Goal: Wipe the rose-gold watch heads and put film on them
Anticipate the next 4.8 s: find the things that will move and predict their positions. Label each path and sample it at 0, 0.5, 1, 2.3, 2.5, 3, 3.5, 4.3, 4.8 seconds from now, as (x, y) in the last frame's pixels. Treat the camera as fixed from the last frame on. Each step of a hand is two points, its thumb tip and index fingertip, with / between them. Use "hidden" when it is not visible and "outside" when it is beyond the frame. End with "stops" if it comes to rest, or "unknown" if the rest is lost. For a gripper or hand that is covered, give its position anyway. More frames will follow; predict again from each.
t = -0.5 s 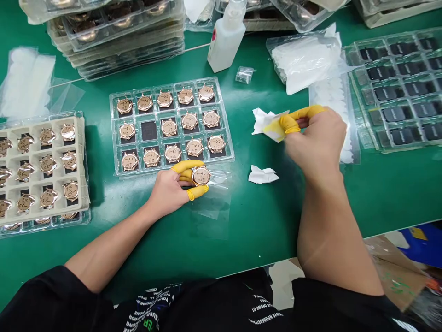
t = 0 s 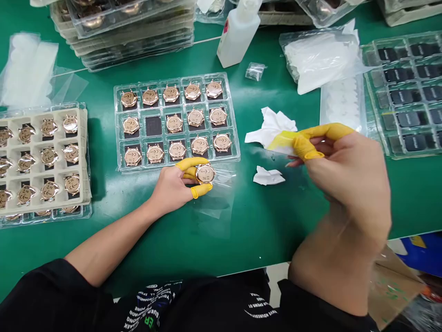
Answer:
small yellow and white card: (283, 142) (230, 167) (221, 171) (205, 187) (211, 183) (206, 179) stops
right hand: (274, 147)/(284, 144) (223, 172)/(228, 179) (222, 178)/(220, 180) (223, 187)/(204, 193) (229, 185)/(207, 186) (229, 184)/(208, 184) (226, 185)/(213, 198) (225, 183)/(207, 188) (224, 183)/(205, 189)

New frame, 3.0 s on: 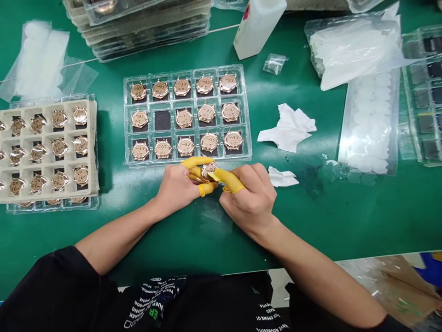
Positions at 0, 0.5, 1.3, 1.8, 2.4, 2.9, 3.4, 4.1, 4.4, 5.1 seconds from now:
rose-gold watch head: (210, 172) (211, 171) (209, 171) (210, 170) (211, 172) (211, 170) (213, 172) (161, 121) (159, 117) (159, 117)
small yellow and white card: (215, 177) (214, 178) (212, 176) (214, 178) (218, 179) (225, 179) (249, 172) (264, 170) (270, 169) (270, 169)
small crumpled white wipe: (282, 177) (282, 177) (282, 177) (282, 177) (282, 177) (282, 177) (282, 177) (282, 177) (282, 177) (298, 120)
left hand: (215, 188)/(215, 164) (213, 188)/(214, 164) (213, 187)/(214, 164) (213, 187)/(214, 164) (213, 188)/(214, 164) (218, 187)/(215, 162) (219, 188)/(217, 163) (219, 188)/(218, 166) (217, 179)/(216, 165) (216, 178)/(215, 166)
right hand: (240, 183)/(218, 182) (236, 184)/(222, 197) (236, 182)/(217, 187) (234, 181)/(215, 187) (233, 182)/(217, 190) (228, 176)/(229, 175) (246, 169)/(257, 153) (169, 113)/(168, 112) (285, 160)/(290, 151) (300, 126)/(306, 114)

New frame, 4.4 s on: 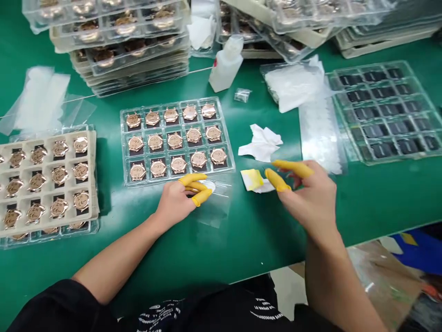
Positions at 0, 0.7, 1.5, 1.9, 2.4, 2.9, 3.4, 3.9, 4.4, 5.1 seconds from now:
small crumpled white wipe: (265, 187) (268, 139) (254, 143) (259, 133) stops
larger crumpled white wipe: (261, 144) (261, 144) (241, 142) (245, 137) stops
fresh white wipe: hidden hidden hidden hidden hidden hidden hidden hidden (291, 104) (228, 189)
left hand: (210, 193)/(207, 180) (209, 192)/(207, 180) (209, 191)/(209, 182) (209, 192)/(209, 182) (209, 192)/(209, 182) (209, 191)/(210, 183) (210, 191)/(210, 183) (210, 191)/(210, 182) (209, 192)/(210, 182) (222, 217)/(213, 181)
right hand: (263, 172)/(265, 163) (270, 144)/(272, 134) (257, 140)/(257, 131) (268, 120)/(270, 112) (286, 111)/(287, 111) (280, 114)/(287, 112) (284, 112)/(290, 111) (292, 110)/(295, 110) (298, 106)/(303, 96) (233, 175)/(228, 163)

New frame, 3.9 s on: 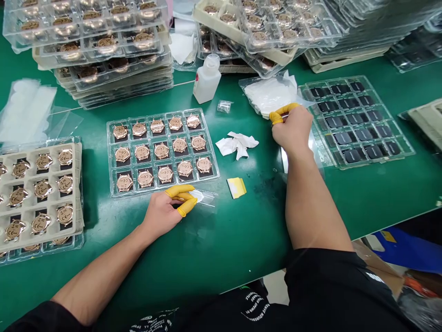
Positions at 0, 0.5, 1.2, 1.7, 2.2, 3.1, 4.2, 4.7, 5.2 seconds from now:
rose-gold watch head: (122, 155) (122, 155) (122, 155) (122, 155) (122, 155) (125, 160) (191, 196) stops
fresh white wipe: hidden (269, 115) (210, 199) (196, 209) (236, 198) (236, 198) (251, 180) (254, 180) (258, 183)
clear film backing strip: (204, 197) (204, 197) (199, 197) (188, 198) (208, 205) (205, 206) (209, 197) stops
left hand: (195, 201)/(196, 191) (194, 201)/(196, 191) (206, 227)/(199, 190) (195, 204)/(199, 201) (198, 206)/(202, 202) (196, 207)/(201, 203) (199, 208)/(193, 185) stops
right hand: (271, 120)/(273, 120) (276, 117)/(279, 107) (215, 185)/(210, 173) (196, 199)/(201, 182) (206, 168)/(207, 160) (129, 161)/(132, 155) (250, 189)/(255, 186) (261, 192)/(259, 188) (265, 191)/(267, 185)

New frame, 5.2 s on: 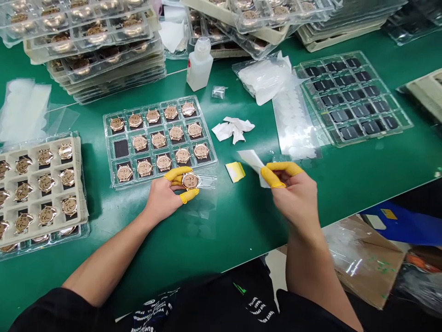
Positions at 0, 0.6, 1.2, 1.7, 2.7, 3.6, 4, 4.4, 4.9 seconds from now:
fresh white wipe: (255, 165) (273, 163) (275, 159) (287, 159) (207, 48) (204, 68) (202, 80) (196, 181) (193, 178)
right hand: (261, 172)/(263, 167) (282, 169)/(280, 163) (292, 166)/(280, 156) (302, 168)/(304, 165) (202, 44)/(206, 41) unknown

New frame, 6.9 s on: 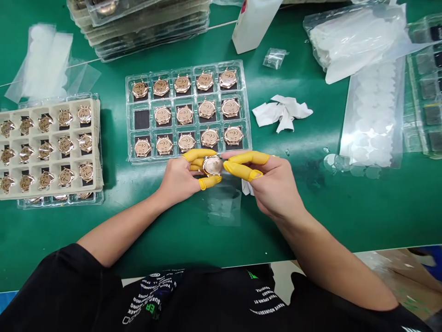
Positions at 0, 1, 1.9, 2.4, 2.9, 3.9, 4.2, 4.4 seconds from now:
small yellow and white card: (269, 163) (269, 163) (270, 164) (286, 154) (227, 171) (234, 176) (250, 161) (262, 149)
clear film backing strip: hidden hidden (233, 170) (233, 172) (232, 173) (230, 175) (232, 180) hidden
left hand: (220, 182)/(217, 156) (221, 185)/(220, 159) (221, 184)/(219, 157) (220, 185)/(219, 157) (220, 185)/(220, 158) (221, 188)/(219, 162) (220, 187)/(224, 162) (220, 185)/(223, 159)
right hand: (224, 166)/(226, 165) (220, 171)/(221, 166) (290, 181)/(286, 177) (282, 154)/(289, 150) (226, 174)/(228, 176) (244, 177)/(236, 174) (239, 164)/(247, 136) (211, 173)/(217, 157)

